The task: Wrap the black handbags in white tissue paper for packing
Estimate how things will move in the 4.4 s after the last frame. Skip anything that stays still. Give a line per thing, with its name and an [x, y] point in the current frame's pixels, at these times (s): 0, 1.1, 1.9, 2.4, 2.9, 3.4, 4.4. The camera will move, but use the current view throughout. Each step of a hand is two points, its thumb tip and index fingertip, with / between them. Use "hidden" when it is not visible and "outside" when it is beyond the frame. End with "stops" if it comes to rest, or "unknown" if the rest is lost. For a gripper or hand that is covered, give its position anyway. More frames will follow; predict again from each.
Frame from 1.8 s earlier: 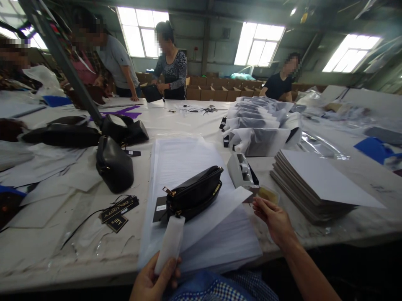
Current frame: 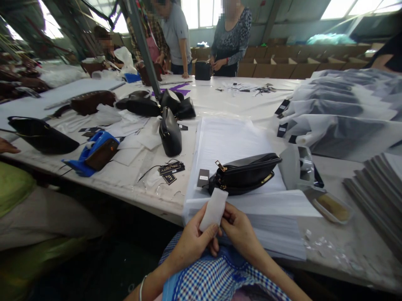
black handbag: [246, 174] [242, 171] [240, 182] [233, 158] [235, 168] [237, 167] [231, 167]
left hand: [219, 224]/[209, 201] [206, 213]/[203, 194] [223, 215]/[226, 200] [196, 167]/[199, 156] [205, 166]/[208, 156] [211, 175]/[216, 163] [235, 178]/[242, 162]
right hand: [216, 218]/[210, 210] [259, 187]/[253, 177] [265, 180]/[254, 164] [266, 166]/[255, 155] [263, 185]/[252, 173] [268, 190]/[254, 177] [341, 212]/[346, 204]

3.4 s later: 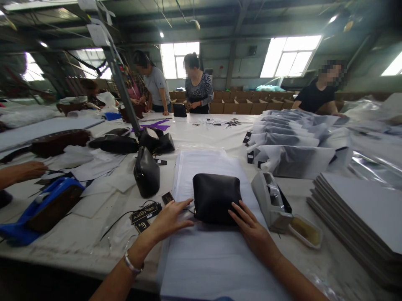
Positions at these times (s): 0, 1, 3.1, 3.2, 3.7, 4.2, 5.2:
white tissue paper sheet: [217, 226] [217, 226] [211, 176] [210, 175] [216, 187] [219, 191] [216, 200]
left hand: [188, 215]/[193, 200] [213, 215]/[217, 197] [211, 213]/[216, 199] [209, 214]/[216, 199] [205, 213]/[217, 202] [210, 200]/[218, 193] [209, 212]/[216, 207]
right hand: [245, 223]/[229, 212] [309, 236]/[311, 226] [222, 155]/[220, 156] [224, 156]/[221, 157] [232, 182]/[225, 180] [231, 199]/[224, 198] [226, 268]/[216, 250]

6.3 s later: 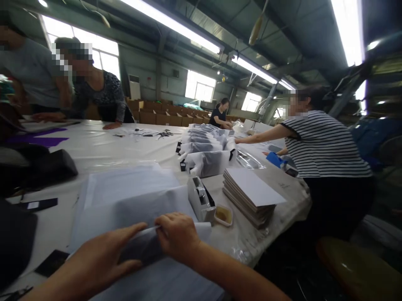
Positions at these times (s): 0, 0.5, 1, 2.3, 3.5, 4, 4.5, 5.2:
white tissue paper sheet: [154, 227] [149, 224] [152, 219] [147, 219] [154, 223] [156, 225] stops
piece of clear tape: hidden hidden hidden hidden hidden hidden [197, 199] [201, 207]
left hand: [134, 249]/[145, 225] [137, 223]/[145, 217] [144, 217]/[143, 217] [128, 215]/[131, 214] [149, 224]/[159, 211] stops
right hand: [159, 231]/[156, 227] [164, 219]/[158, 210] [165, 210]/[162, 213] [159, 206]/[162, 204] [205, 192]/[206, 189] [207, 196]/[207, 198] [214, 205]/[213, 202] [213, 215]/[212, 217]

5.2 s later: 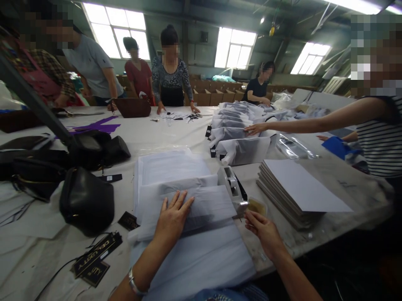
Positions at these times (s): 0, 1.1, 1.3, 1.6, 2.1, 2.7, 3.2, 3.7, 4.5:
white tissue paper sheet: [193, 209] [190, 206] [190, 205] [192, 206] [193, 207] [192, 206] [192, 206] [185, 207] [186, 207]
piece of clear tape: [241, 215] [166, 174] [168, 175] [182, 178] [182, 178] [182, 178] [182, 178] hidden hidden
piece of clear tape: hidden hidden hidden hidden hidden [243, 206] [242, 207] [172, 194] [169, 194]
left hand: [186, 208]/[194, 198] [185, 209]/[190, 198] [184, 209]/[190, 198] [185, 209]/[190, 198] [185, 209]/[190, 198] [186, 209]/[190, 198] [185, 207]/[189, 197] [170, 202]/[160, 187] [169, 205]/[156, 189]
right hand: [247, 212]/[245, 212] [197, 190]/[187, 188] [196, 190]/[187, 184] [213, 173]/[212, 167] [239, 195]/[239, 198] [246, 210]/[244, 210] [249, 210]/[244, 206] [180, 194]/[176, 197] [173, 184]/[169, 170]

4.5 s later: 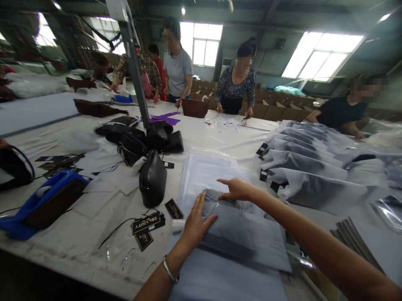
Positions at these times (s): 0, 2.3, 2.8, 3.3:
black handbag: [226, 224] hidden hidden [240, 184]
white tissue paper sheet: [229, 226] hidden hidden [249, 182]
tissue-wrapped handbag: [317, 193] [312, 173] [310, 160] [331, 159]
right hand: [221, 196]/[219, 179] [284, 176]/[287, 176] [280, 170]/[282, 168] [270, 192]/[264, 171]

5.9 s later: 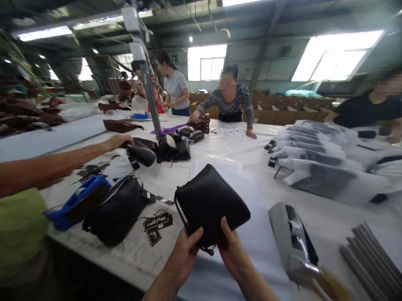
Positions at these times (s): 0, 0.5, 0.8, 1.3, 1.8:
black handbag: [212, 206] [231, 220] [231, 220] [229, 221] [232, 219]
left hand: [199, 226]/[197, 210] [179, 206]/[189, 202] [189, 213]/[185, 205] [170, 212]/[164, 207] [225, 232]/[228, 215]
right hand: [224, 217]/[216, 208] [252, 217]/[240, 221] [252, 214]/[241, 218] [255, 225]/[255, 219] [326, 292]/[331, 281]

